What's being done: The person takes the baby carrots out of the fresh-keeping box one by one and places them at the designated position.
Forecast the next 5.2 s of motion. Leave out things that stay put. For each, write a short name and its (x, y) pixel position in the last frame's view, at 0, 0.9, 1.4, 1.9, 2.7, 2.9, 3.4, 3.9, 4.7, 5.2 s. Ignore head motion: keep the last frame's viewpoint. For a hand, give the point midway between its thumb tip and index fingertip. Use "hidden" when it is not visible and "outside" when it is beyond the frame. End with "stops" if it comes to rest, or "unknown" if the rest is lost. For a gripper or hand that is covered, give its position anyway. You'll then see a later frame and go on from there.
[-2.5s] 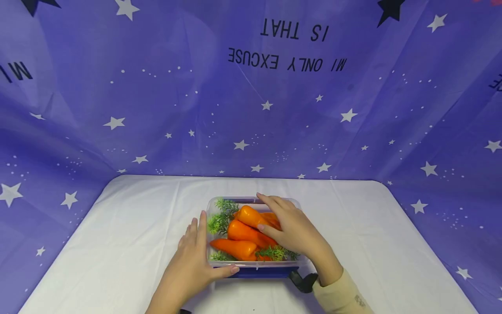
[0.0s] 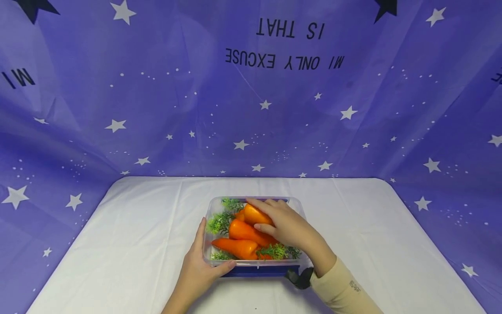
light orange toy carrot: (263, 218) (282, 215) (305, 207) (317, 203) (320, 206) (318, 208) (314, 211) (313, 213) (315, 219) (315, 219)
right hand: (249, 214) (269, 209) (291, 199) (305, 193) (311, 196) (310, 197) (308, 201) (307, 206) (311, 209) (311, 209)

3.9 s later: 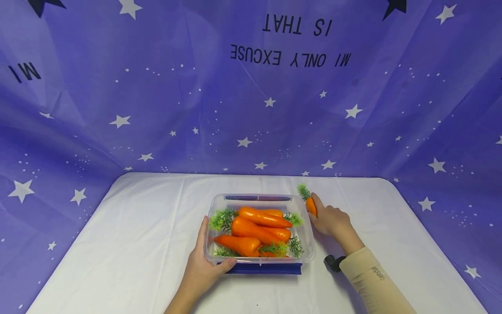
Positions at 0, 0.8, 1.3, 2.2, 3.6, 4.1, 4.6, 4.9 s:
right hand: (310, 205) (314, 207) (314, 208) (293, 189) (244, 223) (243, 230) stops

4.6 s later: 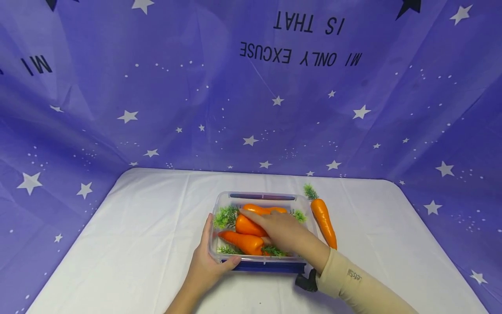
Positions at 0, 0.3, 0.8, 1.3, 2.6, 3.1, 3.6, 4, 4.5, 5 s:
deep orange toy carrot: (256, 229) (257, 228) (260, 226) (265, 223) (329, 201) (346, 204) (347, 209) (347, 211) (346, 214) (346, 216)
right hand: (246, 228) (246, 229) (250, 222) (259, 222) (317, 192) (335, 196) (338, 203) (338, 206) (339, 210) (340, 211)

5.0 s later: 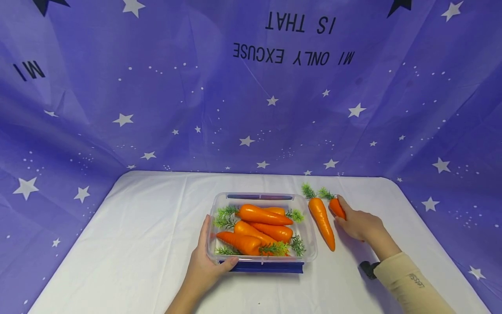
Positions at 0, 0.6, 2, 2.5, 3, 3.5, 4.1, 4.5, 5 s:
right hand: (337, 210) (339, 212) (343, 213) (333, 190) (289, 189) (264, 203) (257, 208) (254, 212) (252, 214)

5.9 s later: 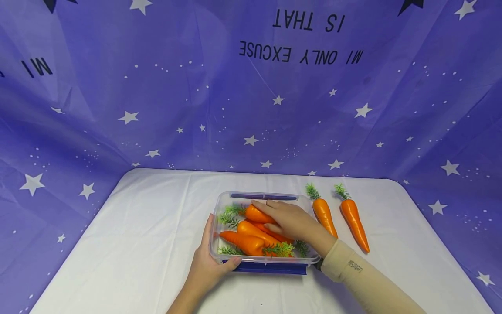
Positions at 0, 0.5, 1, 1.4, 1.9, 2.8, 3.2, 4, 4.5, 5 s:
plump orange toy carrot: (266, 217) (269, 215) (273, 212) (283, 204) (311, 200) (376, 209) (380, 214) (379, 218) (378, 220) (377, 222)
right hand: (257, 217) (259, 213) (264, 208) (275, 201) (301, 195) (369, 200) (373, 205) (372, 212) stops

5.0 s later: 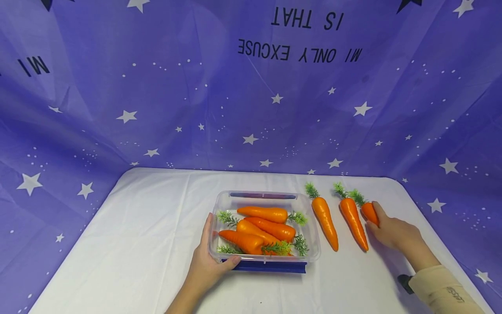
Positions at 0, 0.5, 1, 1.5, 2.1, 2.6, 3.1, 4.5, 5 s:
right hand: (371, 214) (373, 216) (375, 219) (377, 217) (349, 197) (292, 205) (258, 225) (230, 232) (227, 235)

